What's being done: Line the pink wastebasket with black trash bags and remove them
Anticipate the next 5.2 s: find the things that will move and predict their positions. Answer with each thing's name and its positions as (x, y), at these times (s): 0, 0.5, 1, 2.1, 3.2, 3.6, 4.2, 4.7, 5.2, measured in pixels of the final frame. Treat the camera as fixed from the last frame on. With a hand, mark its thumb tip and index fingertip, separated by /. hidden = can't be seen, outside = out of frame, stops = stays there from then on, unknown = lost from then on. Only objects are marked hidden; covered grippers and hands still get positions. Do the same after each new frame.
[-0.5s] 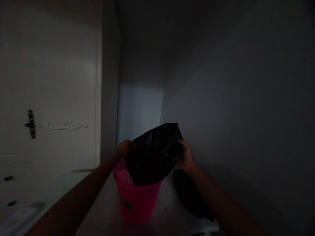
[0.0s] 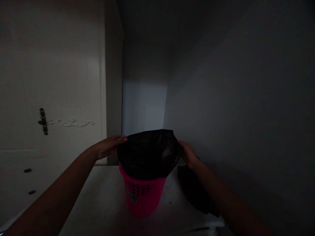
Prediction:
black trash bag: (149, 154) (144, 163) (144, 168) (146, 174) (147, 168) stops
left hand: (129, 140)/(129, 139) (114, 161)/(115, 159) (111, 180)/(114, 160) (118, 189)/(119, 182) (117, 209)/(118, 198) (117, 208)/(118, 199) (117, 209)/(119, 205) stops
right hand: (176, 142)/(174, 143) (179, 155)/(177, 146) (181, 167)/(175, 152) (175, 185)/(173, 183) (173, 196)/(173, 189) (172, 196)/(172, 189) (172, 194)/(171, 196) stops

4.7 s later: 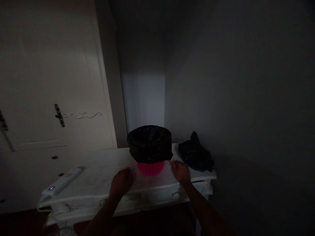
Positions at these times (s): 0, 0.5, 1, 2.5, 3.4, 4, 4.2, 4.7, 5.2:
left hand: (130, 174)/(131, 173) (130, 174)/(131, 172) (130, 174)/(131, 169) (130, 174)/(130, 169) (130, 174)/(131, 174) (129, 174)/(131, 168) (130, 174)/(130, 167) (130, 175)/(131, 169) (125, 141)/(131, 142)
right hand: (173, 161)/(173, 165) (173, 162)/(173, 166) (173, 162)/(173, 166) (173, 162)/(174, 166) (173, 162)/(174, 166) (173, 162)/(173, 166) (173, 162)/(174, 166) (174, 161)/(173, 162) (166, 131)/(168, 134)

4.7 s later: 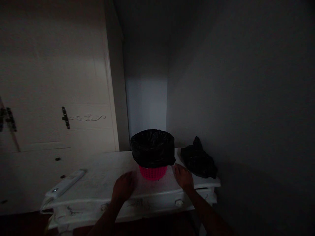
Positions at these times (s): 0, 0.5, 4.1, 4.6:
black trash bag: (153, 148) (153, 148) (97, 165) (97, 165)
black trash bag: (198, 161) (198, 161) (154, 133) (154, 139)
left hand: (133, 180)/(133, 173) (129, 145)/(134, 145) (144, 142)/(145, 146) (147, 135)/(146, 125)
right hand: (177, 167)/(175, 167) (170, 136)/(171, 138) (159, 125)/(158, 125) (153, 134)/(155, 132)

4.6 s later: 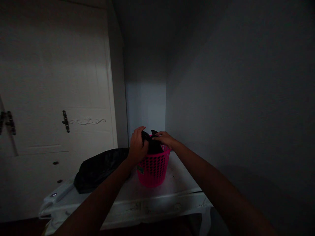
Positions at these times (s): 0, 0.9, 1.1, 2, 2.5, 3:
left hand: (146, 139)/(145, 130) (150, 141)/(150, 139) (144, 139)/(145, 141) (144, 136)/(142, 138) (143, 135)/(141, 138) (146, 139)/(145, 141)
right hand: (152, 138)/(154, 137) (160, 141)/(154, 138) (163, 142)/(157, 139) (160, 143)/(161, 145) (161, 141)/(161, 143) (167, 140)/(164, 141)

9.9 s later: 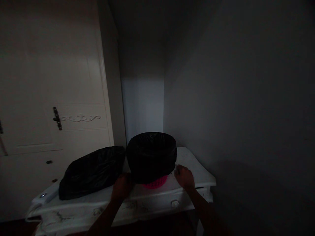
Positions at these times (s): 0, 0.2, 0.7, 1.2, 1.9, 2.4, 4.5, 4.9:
black trash bag: (152, 157) (152, 157) (152, 157) (152, 157) (152, 157) (152, 157) (153, 142) (149, 142)
left hand: (129, 178)/(131, 179) (130, 179)/(132, 179) (129, 179)/(131, 179) (129, 178)/(131, 179) (129, 179)/(131, 179) (129, 178)/(131, 179) (138, 139)/(133, 131) (135, 139)/(127, 134)
right hand: (178, 171)/(176, 170) (177, 170)/(176, 169) (178, 171)/(176, 169) (177, 170)/(176, 169) (177, 171)/(176, 168) (177, 171)/(176, 169) (146, 157)/(144, 153) (153, 134)/(150, 140)

